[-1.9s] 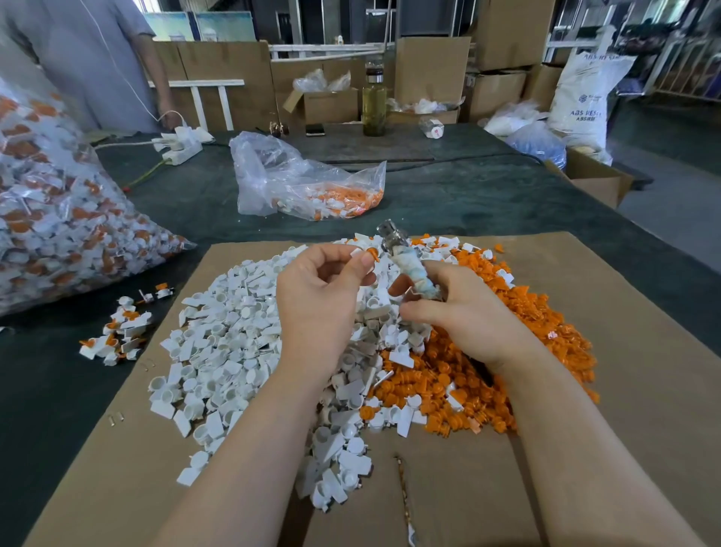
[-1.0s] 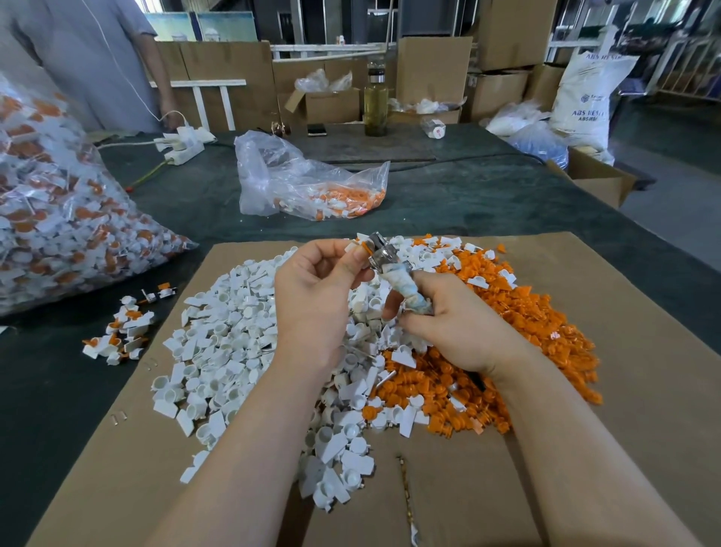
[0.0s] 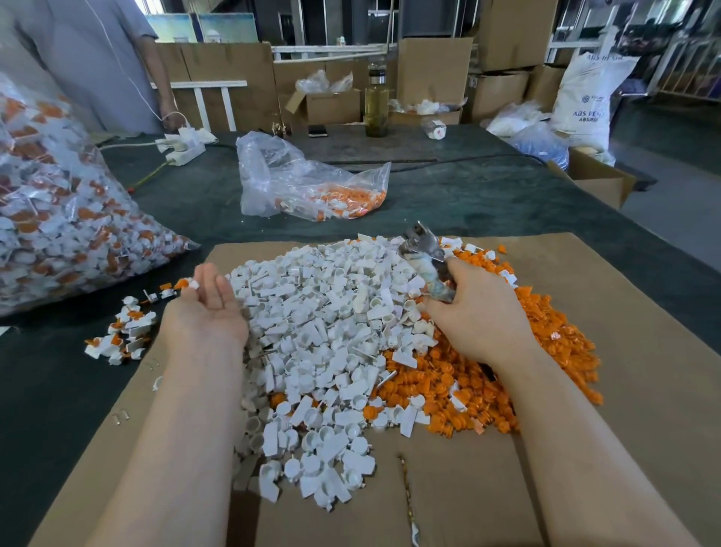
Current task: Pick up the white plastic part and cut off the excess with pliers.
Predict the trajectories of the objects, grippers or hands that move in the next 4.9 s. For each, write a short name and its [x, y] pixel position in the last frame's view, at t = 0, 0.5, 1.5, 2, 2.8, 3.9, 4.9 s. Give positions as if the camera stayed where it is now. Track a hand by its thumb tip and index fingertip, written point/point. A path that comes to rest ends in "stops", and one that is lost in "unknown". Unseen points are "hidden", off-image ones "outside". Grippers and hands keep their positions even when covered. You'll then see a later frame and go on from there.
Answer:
metal pliers with taped handle: [428, 262] [457, 270] [433, 284] [443, 246] [434, 237] [418, 248] [402, 276]
white plastic part: hidden hidden [345, 288] [382, 277] [389, 271] [383, 272] [358, 246]
orange plastic insert: hidden hidden hidden hidden [403, 269] [395, 271] [368, 246]
left hand: [190, 292]/[194, 282] [201, 283]/[203, 266] [346, 282]/[346, 278] [388, 279]/[388, 281] [393, 274]/[388, 275] [390, 268]/[383, 273] [364, 251]/[366, 253]
right hand: [424, 295]/[439, 295] [464, 293]/[476, 299] [437, 307]/[453, 300] [413, 276]/[422, 269] [399, 268]/[416, 261] [401, 286]/[403, 268] [399, 319]/[391, 309]

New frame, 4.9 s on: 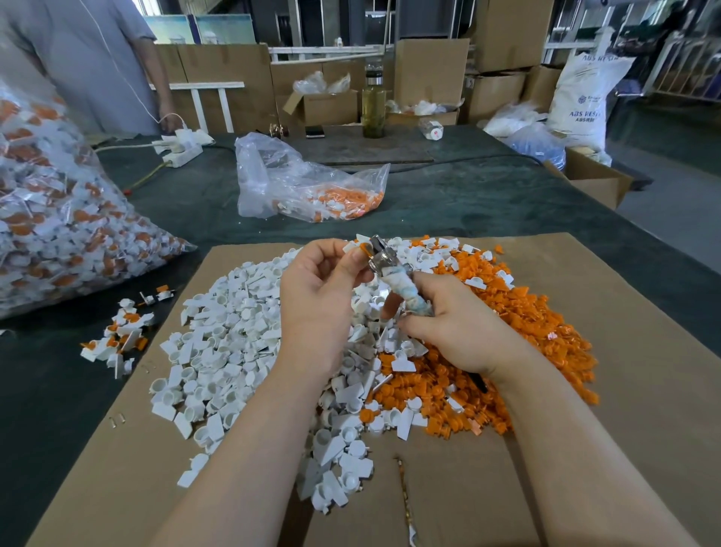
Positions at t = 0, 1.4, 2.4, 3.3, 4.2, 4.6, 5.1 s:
metal pliers with taped handle: [398, 277] [420, 261] [431, 248] [432, 275] [437, 251] [437, 246] [433, 243]
left hand: [359, 252]/[362, 255] [296, 239]/[292, 244] [282, 271]/[240, 265] [292, 287]/[297, 266] [339, 308]/[362, 270] [333, 301]/[338, 277] [357, 284]/[349, 280]
right hand: [395, 320]/[387, 310] [416, 294]/[429, 292] [444, 278]/[452, 277] [458, 309]/[460, 300] [424, 291]/[437, 291] [419, 291]/[433, 292] [413, 293]/[414, 283]

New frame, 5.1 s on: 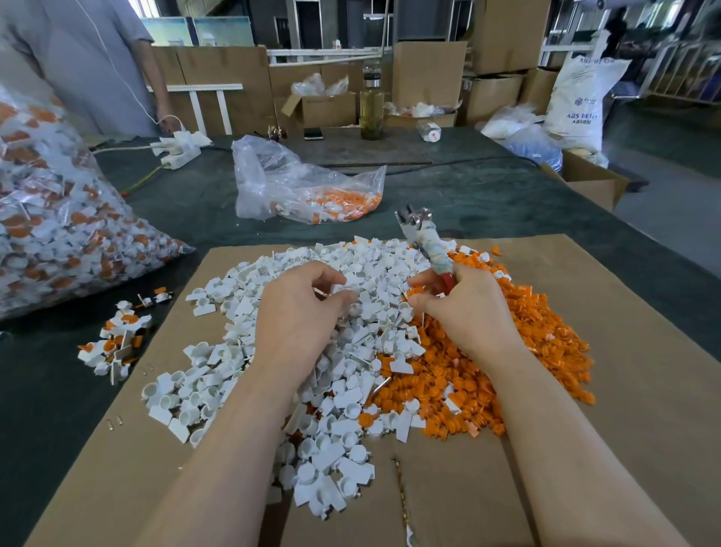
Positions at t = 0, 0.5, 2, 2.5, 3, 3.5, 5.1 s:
metal pliers with taped handle: [430, 244] [438, 235] [439, 225] [439, 225] [425, 227] [407, 244] [378, 276]
white plastic part: [338, 290] [362, 269] [372, 271] [378, 266] [376, 268] [355, 263] [325, 248]
orange plastic insert: hidden hidden [386, 269] [391, 264] [388, 268] [368, 262] [335, 248]
left hand: [355, 284]/[348, 280] [363, 274]/[365, 260] [386, 282]/[374, 272] [387, 275]/[378, 268] [387, 274]/[379, 268] [364, 266]/[359, 264] [330, 255]/[330, 252]
right hand: [411, 293]/[412, 283] [409, 279]/[405, 270] [391, 268]/[393, 264] [394, 260]/[402, 260] [391, 268]/[393, 265] [393, 286]/[394, 291] [393, 307]/[392, 310]

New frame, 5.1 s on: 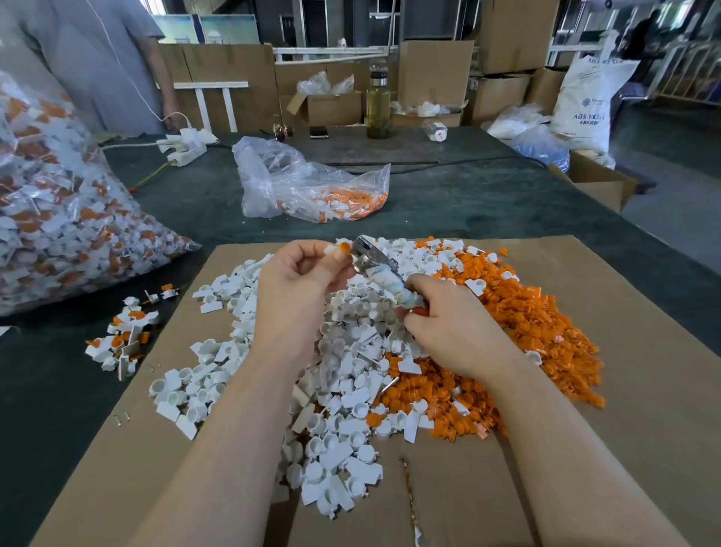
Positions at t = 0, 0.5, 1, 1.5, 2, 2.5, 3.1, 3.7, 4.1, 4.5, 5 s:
metal pliers with taped handle: [386, 276] [426, 261] [447, 265] [438, 287] [436, 290] [429, 288] [420, 246] [422, 240] [435, 233] [416, 241] [415, 240]
white plastic part: hidden hidden hidden hidden hidden [369, 284] [379, 280] [390, 276] [394, 275] [383, 270] [393, 270]
orange plastic insert: hidden hidden hidden hidden hidden hidden [411, 279] [401, 274] stops
right hand: [401, 308]/[400, 311] [440, 290]/[443, 294] [462, 292]/[470, 303] [460, 310]/[472, 316] [455, 312]/[466, 318] [450, 309]/[459, 306] [406, 279]/[414, 278] [406, 273]/[405, 275] [407, 267]/[413, 272] [399, 272]/[410, 275] [402, 271]/[418, 281]

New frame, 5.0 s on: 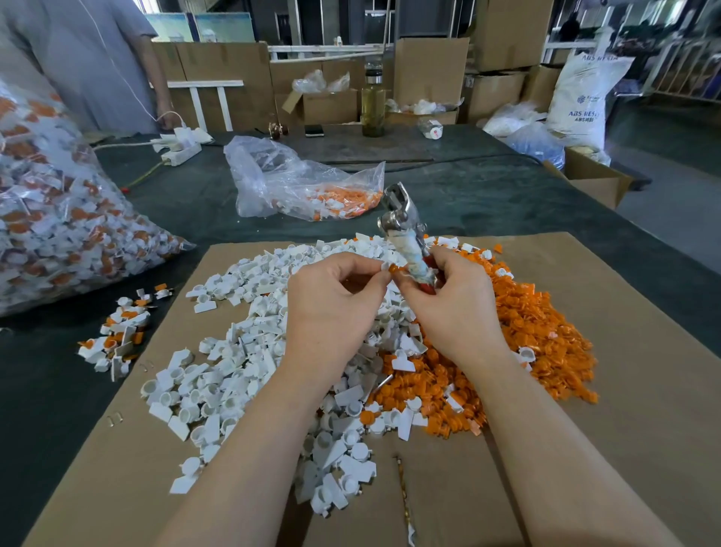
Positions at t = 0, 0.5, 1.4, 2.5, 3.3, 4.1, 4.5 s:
metal pliers with taped handle: [408, 238] [407, 237] [392, 273] [415, 264] [430, 269] [426, 291] [433, 246]
white plastic part: [385, 268] [380, 267] [343, 245] [204, 277] hidden [186, 299] [186, 299]
orange plastic insert: [393, 268] [391, 268] [354, 245] [211, 283] hidden [184, 307] [184, 307]
white plastic part: hidden hidden hidden hidden hidden [321, 260] [355, 272]
left hand: [388, 270]/[391, 265] [392, 268]/[388, 264] [350, 249]/[350, 249] [191, 280]/[196, 269] [218, 304]/[205, 300] [333, 257]/[331, 245] [365, 272]/[356, 266]
right hand: [395, 269]/[411, 278] [398, 277]/[396, 274] [393, 325]/[383, 305] [424, 296]/[429, 293] [444, 296]/[450, 301] [444, 313]/[460, 316] [424, 274]/[426, 272]

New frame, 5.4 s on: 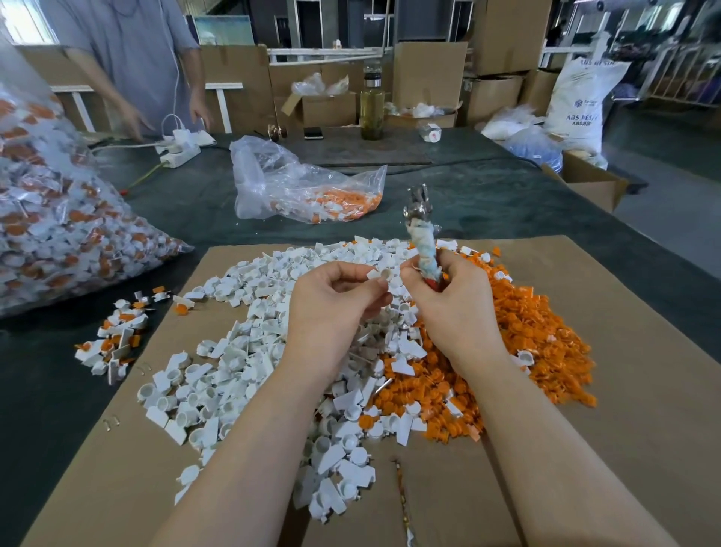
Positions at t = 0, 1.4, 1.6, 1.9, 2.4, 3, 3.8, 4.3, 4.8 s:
metal pliers with taped handle: [424, 237] [406, 240] [403, 240] [401, 241] [418, 234] [409, 235] [404, 259] [391, 280] [384, 280]
white plastic part: [375, 275] [382, 272] [378, 271] [377, 271] [370, 260] [381, 265] [346, 258] [346, 254] [339, 253]
orange plastic insert: hidden [392, 270] [390, 271] [389, 272] [396, 260] [394, 264] [357, 255] [356, 254] [350, 253]
left hand: [386, 281]/[376, 277] [389, 275]/[390, 269] [387, 275]/[388, 269] [382, 278]/[378, 272] [368, 271]/[364, 264] [384, 269]/[385, 263] [350, 258]/[350, 256] [349, 257]/[351, 256] [343, 256]/[347, 256]
right hand: [404, 261]/[405, 268] [393, 274]/[401, 270] [393, 275]/[398, 272] [390, 275]/[400, 271] [402, 262]/[411, 270] [394, 269]/[410, 267] [397, 301]/[399, 299] [388, 324]/[387, 314] [390, 318]/[384, 322]

